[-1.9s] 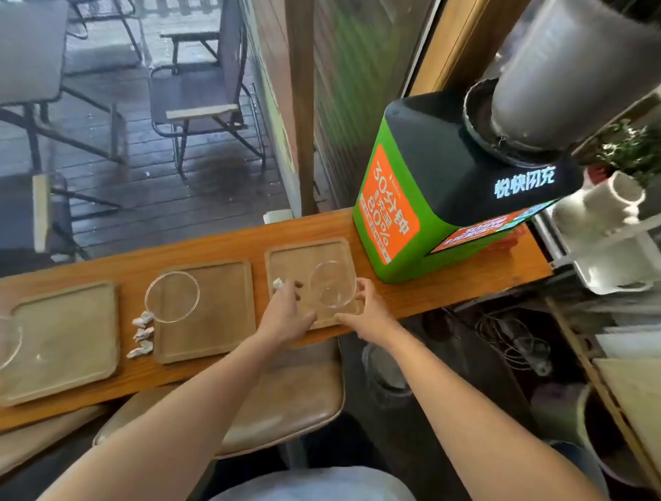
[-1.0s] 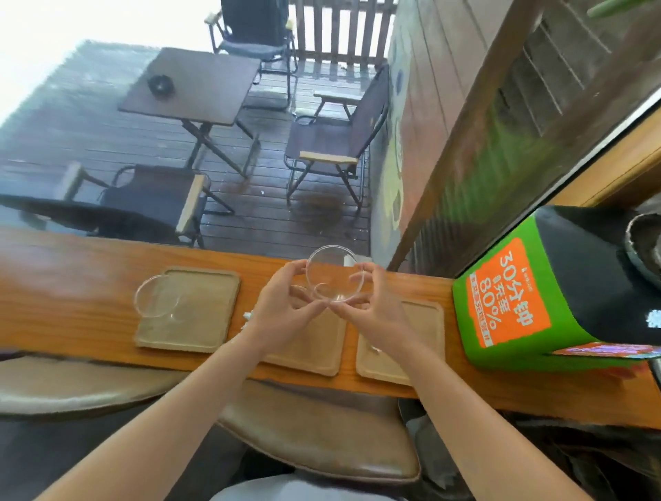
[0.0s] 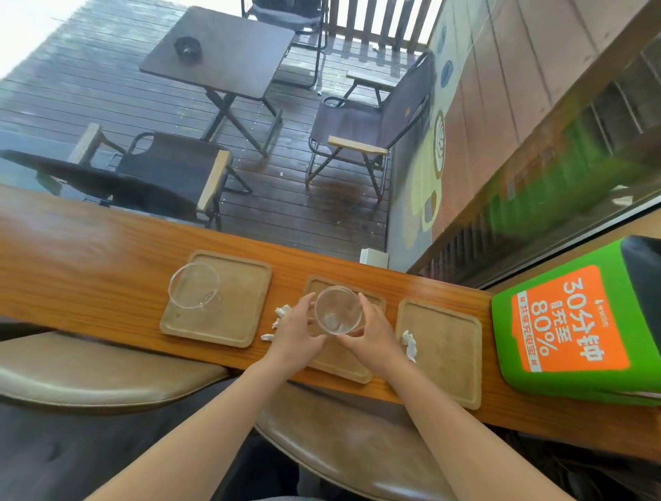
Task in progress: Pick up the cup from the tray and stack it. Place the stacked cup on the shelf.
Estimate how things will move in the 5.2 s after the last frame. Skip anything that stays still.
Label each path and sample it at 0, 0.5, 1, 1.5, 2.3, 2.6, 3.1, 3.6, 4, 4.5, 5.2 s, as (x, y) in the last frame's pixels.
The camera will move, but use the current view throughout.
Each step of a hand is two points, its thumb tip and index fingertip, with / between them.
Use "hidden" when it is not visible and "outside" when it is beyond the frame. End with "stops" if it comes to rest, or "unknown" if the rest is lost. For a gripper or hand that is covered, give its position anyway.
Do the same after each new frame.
clear plastic cup: (338, 311) (336, 312) (338, 312) (335, 310) (334, 309) (337, 312) (344, 307) (400, 306) (517, 360) outside outside
clear plastic cup: (337, 314) (336, 315) (338, 315) (334, 314) (332, 313) (336, 315) (342, 310) (394, 312) (506, 367) outside outside
clear plastic cup: (196, 287) (196, 287) (210, 283) (234, 285) (337, 293) (336, 304) (341, 304) (396, 294) (522, 349) outside hidden
left hand: (327, 336)/(316, 292) (296, 323)/(300, 287) (208, 303)/(209, 269) (245, 302)/(227, 311) (343, 319)/(334, 282) (341, 327)/(337, 271) (346, 312)/(341, 276) (405, 333)/(380, 263) (514, 392)/(518, 307) outside outside
right hand: (330, 332)/(358, 290) (330, 338)/(362, 289) (333, 344)/(365, 294) (324, 335)/(353, 291) (318, 329)/(344, 291) (318, 328)/(345, 291) (322, 324)/(347, 287) (392, 310)/(404, 269) (518, 369)/(547, 322) outside unknown

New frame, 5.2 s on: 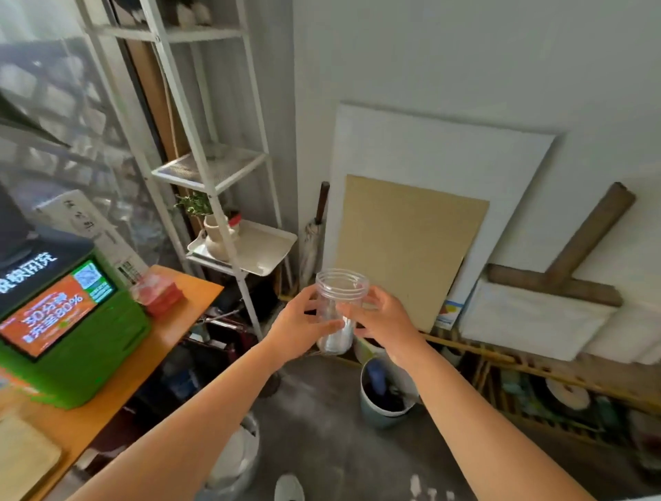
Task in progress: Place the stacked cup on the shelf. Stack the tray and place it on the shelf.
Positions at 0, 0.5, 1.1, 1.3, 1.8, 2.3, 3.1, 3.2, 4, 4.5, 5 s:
clear plastic cup: (339, 310) (293, 222) (263, 224) (259, 229) (262, 235) (259, 228) hidden hidden hidden hidden hidden
clear plastic cup: (338, 317) (293, 225) (263, 225) (259, 230) (262, 236) (260, 230) hidden hidden hidden hidden hidden
clear plastic cup: (340, 303) (292, 212) (262, 218) (259, 224) (261, 230) (258, 225) hidden hidden hidden hidden hidden
left hand: (344, 324)/(328, 289) (298, 234)/(286, 218) (268, 237)/(252, 226) (264, 243)/(250, 231) (264, 248)/(250, 241) (255, 252)/(255, 250) outside outside outside outside outside
right hand: (336, 304)/(348, 288) (288, 224)/(299, 214) (263, 232)/(268, 222) (261, 241)/(264, 229) (265, 247)/(269, 232) (263, 245)/(265, 242) (36, 490)/(48, 478) outside/(18, 495) outside outside outside

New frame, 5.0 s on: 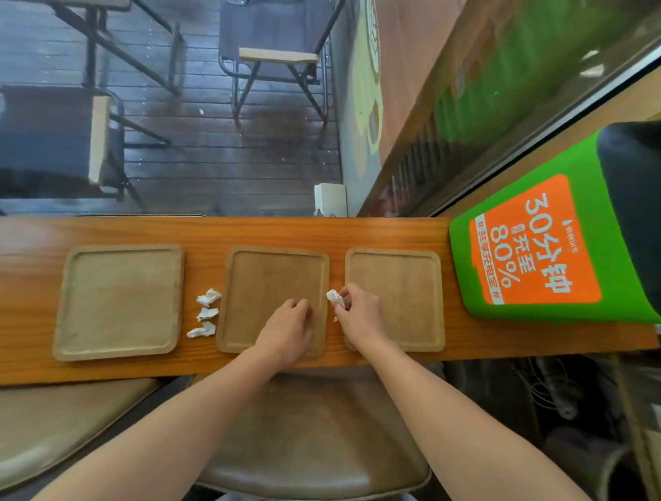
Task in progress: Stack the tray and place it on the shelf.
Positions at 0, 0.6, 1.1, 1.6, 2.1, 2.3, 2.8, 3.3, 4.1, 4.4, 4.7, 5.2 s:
darker square wooden tray: (274, 299) (274, 299) (272, 303) (346, 285) (394, 303) (395, 299) (401, 303) (401, 303) (401, 303) (401, 303) (401, 303) hidden
square wooden tray: (121, 301) (121, 301) (121, 301) (121, 301) (121, 301) (121, 301) (121, 301) (121, 301) (126, 292) (208, 262) (346, 273) (401, 298)
left hand: (311, 326)/(310, 314) (243, 321)/(237, 301) (230, 313)/(211, 322) (305, 303)/(296, 301) (352, 317)/(345, 315) (352, 315)/(347, 313) (343, 311)/(338, 311) (105, 311)/(95, 308) (53, 294)/(61, 295) (147, 265)/(146, 264) (296, 275)/(289, 273) (355, 304)/(349, 298)
right hand: (336, 301)/(339, 301) (346, 294)/(352, 300) (305, 324)/(327, 319) (392, 306)/(397, 297) (435, 326)/(441, 316) (437, 320)/(443, 312) (416, 305)/(431, 289) (173, 315)/(188, 302) (167, 307)/(184, 295) (252, 277)/(262, 271) (395, 290)/(394, 284) (449, 310)/(446, 308)

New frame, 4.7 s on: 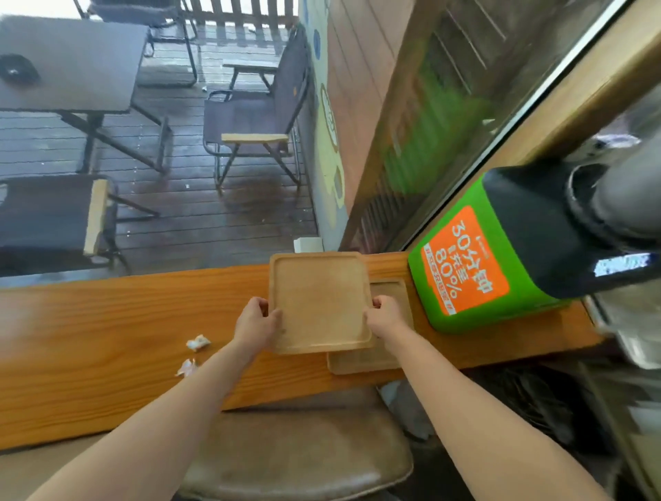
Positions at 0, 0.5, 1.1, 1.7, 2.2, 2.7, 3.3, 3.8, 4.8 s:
square wooden tray: hidden hidden hidden (379, 372) (372, 421) outside outside outside outside
darker square wooden tray: (384, 336) hidden hidden (373, 370) (370, 402) outside outside outside outside
square wooden tray: (321, 302) (371, 320) (369, 320) (368, 323) (388, 328) (535, 449) outside outside outside
left hand: (278, 307)/(272, 307) (332, 329)/(327, 326) (335, 332)/(327, 326) (344, 322)/(326, 334) (338, 289)/(353, 318) (513, 393)/(495, 401) outside outside outside
right hand: (363, 311)/(363, 307) (413, 325)/(412, 325) (403, 327)/(405, 322) (390, 321)/(400, 334) (416, 360)/(425, 341) outside/(587, 474) outside outside outside

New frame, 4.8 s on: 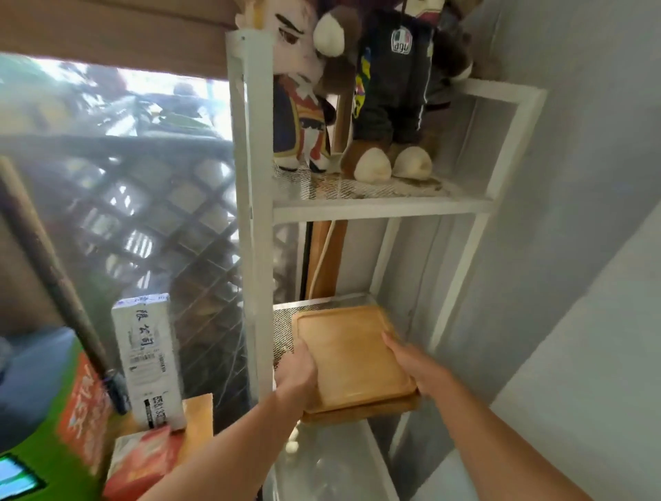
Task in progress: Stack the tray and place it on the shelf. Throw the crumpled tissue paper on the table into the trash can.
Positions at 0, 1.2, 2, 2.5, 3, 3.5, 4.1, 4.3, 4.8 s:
square wooden tray: (362, 414) (357, 388) (329, 426) hidden hidden hidden hidden hidden hidden
darker square wooden tray: (360, 409) (356, 384) (327, 415) hidden hidden hidden hidden hidden hidden
square wooden tray: (353, 356) (341, 340) (330, 344) stops
left hand: (299, 338)/(300, 361) (299, 338)/(296, 351) outside outside outside outside outside outside outside
right hand: (379, 328)/(382, 348) (365, 322)/(378, 339) (262, 486)/outside outside outside outside outside outside outside

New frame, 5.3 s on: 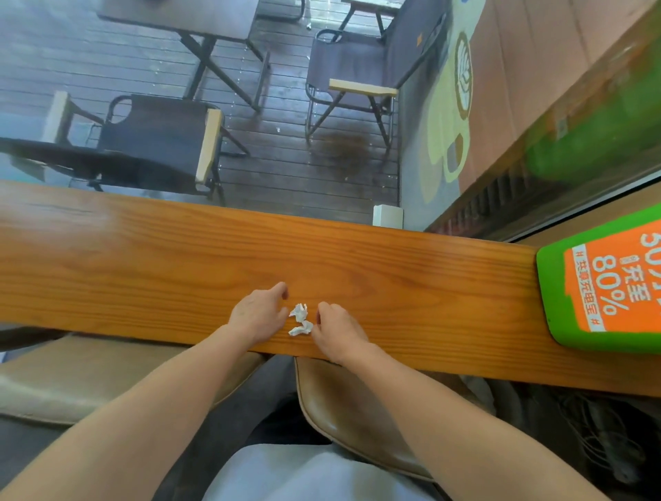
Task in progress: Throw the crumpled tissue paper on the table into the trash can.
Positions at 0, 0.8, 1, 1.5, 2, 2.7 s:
crumpled white tissue: (301, 329) (311, 328) (338, 329) hidden hidden hidden
left hand: (287, 303)/(284, 298) (304, 308)/(300, 308) (305, 302)/(300, 309) (385, 310)/(372, 317) (562, 434)/(578, 442) (547, 446)/(550, 434)
right hand: (314, 319)/(318, 320) (310, 322)/(317, 320) (329, 327)/(335, 330) (414, 341)/(422, 352) outside (556, 464)/(566, 463)

